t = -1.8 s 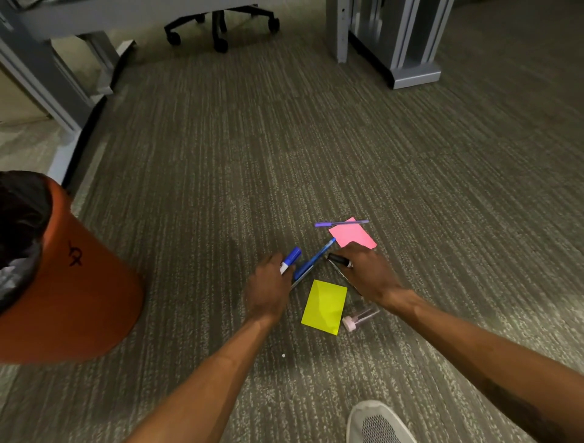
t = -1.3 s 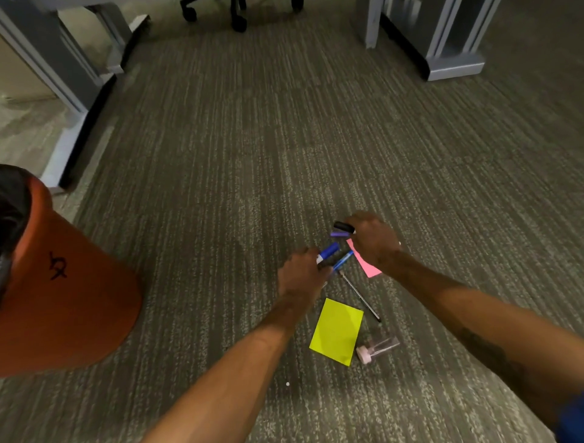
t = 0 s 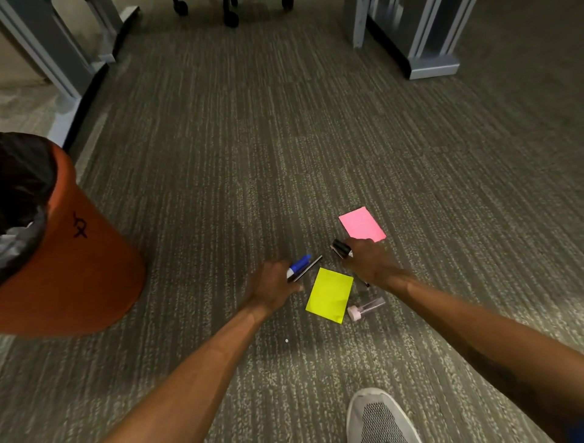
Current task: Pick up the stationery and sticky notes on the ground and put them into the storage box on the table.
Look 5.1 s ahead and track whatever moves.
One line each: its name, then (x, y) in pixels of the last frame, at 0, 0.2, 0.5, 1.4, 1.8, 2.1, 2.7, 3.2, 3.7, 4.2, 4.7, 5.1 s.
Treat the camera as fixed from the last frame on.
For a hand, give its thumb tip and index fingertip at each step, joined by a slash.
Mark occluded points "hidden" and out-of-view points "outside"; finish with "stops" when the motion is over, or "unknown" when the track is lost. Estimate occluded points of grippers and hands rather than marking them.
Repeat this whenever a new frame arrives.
yellow sticky note pad: (329, 295) (329, 295) (329, 295) (339, 299) (337, 272) (330, 241) (329, 235) (331, 234) (351, 189) hidden hidden hidden
pink sticky note pad: (362, 226) (362, 226) (362, 226) (362, 226) (362, 226) (363, 226) (360, 228) (356, 231) (382, 158) hidden hidden hidden
white marker with blue cap: (293, 269) (298, 272) (305, 267) (325, 278) (323, 262) (311, 239) (311, 236) (309, 236) (307, 200) hidden hidden hidden
white marker with black cap: (348, 250) (349, 255) (369, 270) (383, 287) (403, 263) (396, 229) (387, 234) (391, 260) (443, 210) hidden hidden hidden
clear pen with purple cap: (345, 243) (346, 248) hidden hidden hidden hidden hidden hidden (431, 155) hidden hidden hidden
blue pen: hidden hidden (308, 261) (322, 269) (323, 251) (307, 232) (308, 227) (307, 224) (303, 178) hidden hidden hidden
long striped pencil: (305, 271) (306, 276) (299, 255) (319, 248) (328, 245) (312, 245) (310, 240) (309, 240) (314, 202) hidden hidden hidden
short striped pencil: (349, 266) hidden hidden hidden (406, 278) (404, 275) (399, 268) (395, 262) (463, 204) hidden hidden hidden
left hand: (304, 282)/(290, 274) (301, 279)/(291, 277) (306, 271)/(294, 270) (334, 305)/(310, 281) (335, 265)/(324, 263) (325, 234)/(322, 243) (324, 231)/(319, 230) (323, 227)/(318, 233) (328, 176)/(327, 190) unknown
right hand: (342, 258)/(346, 249) (344, 260)/(348, 249) (356, 275)/(360, 273) (371, 294)/(376, 288) (379, 252)/(384, 252) (374, 234)/(388, 236) (369, 235)/(377, 241) (356, 237)/(364, 250) (377, 175)/(383, 201) unknown

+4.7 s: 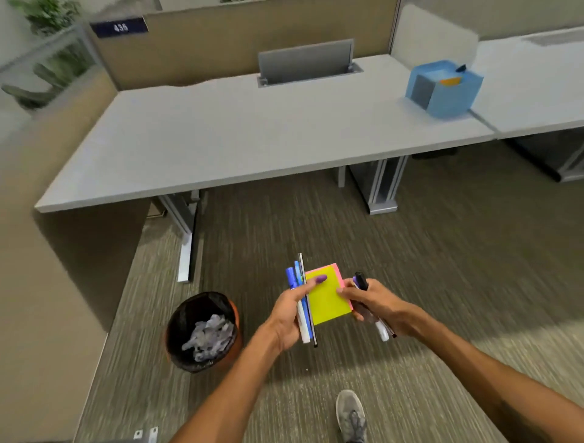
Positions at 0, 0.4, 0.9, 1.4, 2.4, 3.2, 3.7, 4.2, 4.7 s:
yellow sticky note pad: (328, 294) (354, 280) (406, 211) (451, 126) (415, 79) (431, 71) (430, 76) (433, 69) (444, 69)
pink sticky note pad: (339, 279) (372, 269) hidden hidden hidden hidden hidden hidden hidden
white marker with blue cap: (298, 306) (320, 291) (388, 212) (442, 118) (404, 76) (418, 56) (417, 61) (416, 58) (421, 52)
white marker with black cap: (372, 308) (400, 263) (430, 184) (476, 85) (434, 49) (451, 42) (448, 46) (448, 39) (443, 45)
clear pen with purple cap: (360, 287) (391, 260) (409, 170) (446, 87) hidden (436, 52) (434, 56) (429, 59) hidden
blue pen: (304, 301) (325, 286) (388, 212) (437, 123) (404, 78) (421, 69) (420, 75) (418, 74) (425, 78)
long striped pencil: (308, 301) (330, 288) (392, 212) (441, 124) (405, 80) (418, 71) (415, 75) (413, 72) (418, 71)
short striped pencil: (379, 315) (398, 271) (421, 206) (460, 119) (424, 68) (437, 62) (436, 65) (430, 67) (433, 75)
left hand: (318, 282)/(327, 280) (341, 275)/(353, 267) (394, 188)/(415, 188) (440, 97)/(450, 106) (411, 60)/(413, 73) (440, 52)/(425, 66) (435, 59)/(420, 70) (432, 58)/(416, 66) (430, 62)/(427, 58)
right hand: (338, 288)/(343, 301) (366, 226)/(360, 236) (387, 169)/(387, 180) (436, 80)/(429, 87) (414, 49)/(414, 51) (432, 41)/(429, 45) (429, 46)/(430, 48) (433, 36)/(431, 42) (418, 46)/(426, 53)

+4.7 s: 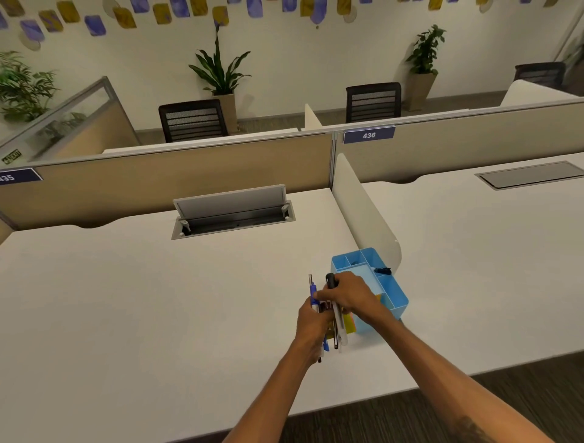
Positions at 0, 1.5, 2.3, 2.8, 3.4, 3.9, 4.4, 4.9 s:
yellow sticky note pad: (348, 321) (364, 313) (353, 306) (354, 307) (360, 285) (375, 298) (368, 311) (368, 311)
pink sticky note pad: hidden (369, 308) (359, 302) (361, 304) (376, 296) (390, 302) (372, 302) hidden
white marker with blue cap: (316, 301) (383, 254) (379, 265) stops
white marker with black cap: (337, 309) (393, 250) (388, 263) (386, 270) stops
clear pen with purple cap: hidden (354, 310) (342, 306) (342, 307) (339, 312) (341, 311) (345, 311) (346, 305)
blue pen: (323, 332) (337, 319) (325, 315) (324, 316) (323, 321) (326, 321) stops
long striped pencil: (316, 318) (334, 321) (322, 317) (321, 318) (319, 324) (323, 323) stops
short striped pencil: (333, 327) (354, 324) (343, 318) (342, 319) (339, 324) (342, 324) stops
small clear bottle with pink cap: hidden (344, 310) (333, 306) (331, 307) (329, 316) (332, 314) stops
left hand: (331, 305)/(328, 298) (359, 311)/(347, 301) (346, 304)/(334, 294) (346, 305)/(333, 294) (342, 313)/(334, 302) (346, 311)/(338, 299) (349, 309)/(342, 297) (348, 306)/(343, 297)
right hand: (313, 291)/(327, 291) (388, 244)/(388, 242) (382, 259)/(386, 251) (347, 294)/(340, 282) (370, 273)/(368, 264) (385, 289)/(381, 285) (378, 289)/(374, 284) (341, 288)/(341, 290)

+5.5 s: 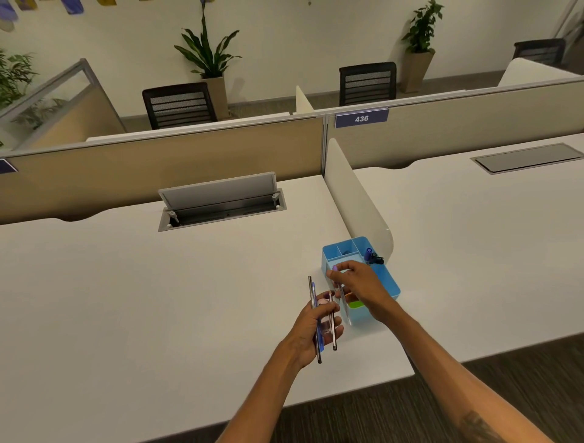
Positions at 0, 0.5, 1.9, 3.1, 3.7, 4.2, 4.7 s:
clear pen with purple cap: (343, 295) (346, 302) (358, 296) (362, 291) (358, 271) (354, 225) (339, 238)
blue pen: (318, 317) (314, 315) (324, 287) (328, 283) (349, 277) (347, 220) (332, 234)
long striped pencil: (315, 320) (310, 318) (312, 317) (299, 295) (319, 281) (310, 289) (306, 294)
short striped pencil: (333, 322) (330, 317) (332, 318) (313, 301) (333, 287) (324, 287) (320, 290)
small clear bottle with pink cap: (325, 312) (322, 314) (325, 315) (310, 295) (325, 276) (321, 293) (315, 297)
left hand: (336, 305)/(335, 297) (322, 294)/(333, 292) (318, 291)/(338, 300) (320, 268)/(321, 276) (340, 262)/(333, 262) (321, 267)/(323, 270) (314, 271)/(319, 274)
right hand: (330, 268)/(333, 272) (330, 274)/(333, 278) (343, 257)/(336, 266) (348, 263)/(341, 270) (340, 250)/(337, 249) (349, 207)/(347, 204) (331, 223)/(328, 221)

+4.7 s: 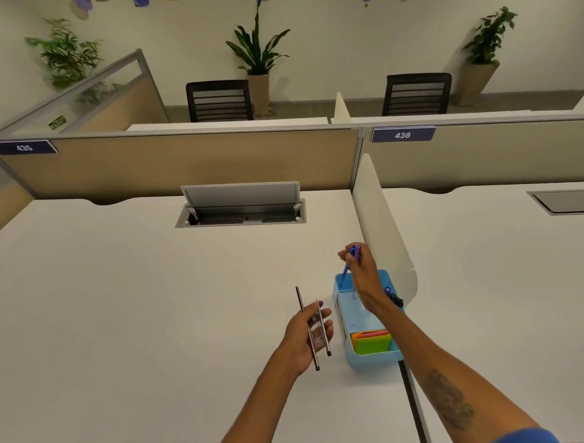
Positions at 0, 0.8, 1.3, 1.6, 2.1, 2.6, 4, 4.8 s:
clear pen with purple cap: (355, 271) (342, 279) (336, 282) stops
blue pen: (348, 266) (342, 274) stops
long striped pencil: (308, 329) (306, 332) (307, 329) (308, 330) (317, 343) (350, 284) hidden (339, 288)
short striped pencil: (324, 328) (321, 333) (322, 332) (321, 334) (324, 329) (357, 279) hidden hidden
small clear bottle with pink cap: (317, 334) (314, 338) (314, 330) (314, 330) (324, 345) (331, 337) (329, 329) (407, 312)
left hand: (319, 306)/(326, 308) (318, 314)/(323, 311) (295, 295)/(323, 302) (298, 299)/(325, 304) (312, 313)/(337, 324) (333, 319)/(341, 317) (324, 312)/(337, 309) (339, 319)/(344, 319)
right hand: (348, 253)/(345, 249) (341, 274)/(339, 271) (326, 287)/(326, 297) (321, 304)/(318, 310) (318, 302)/(317, 310) (363, 256)/(362, 253) (352, 286)/(351, 279) (408, 303)/(409, 294)

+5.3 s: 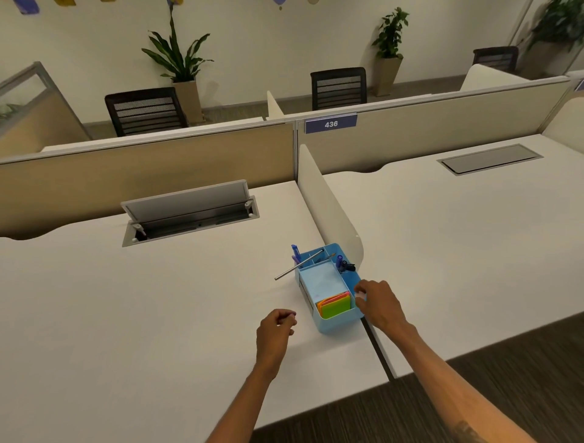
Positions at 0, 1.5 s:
long striped pencil: (299, 264) (310, 243)
left hand: (290, 317)/(294, 314) (258, 315)/(236, 294)
right hand: (355, 294)/(357, 289) (306, 237)/(306, 244)

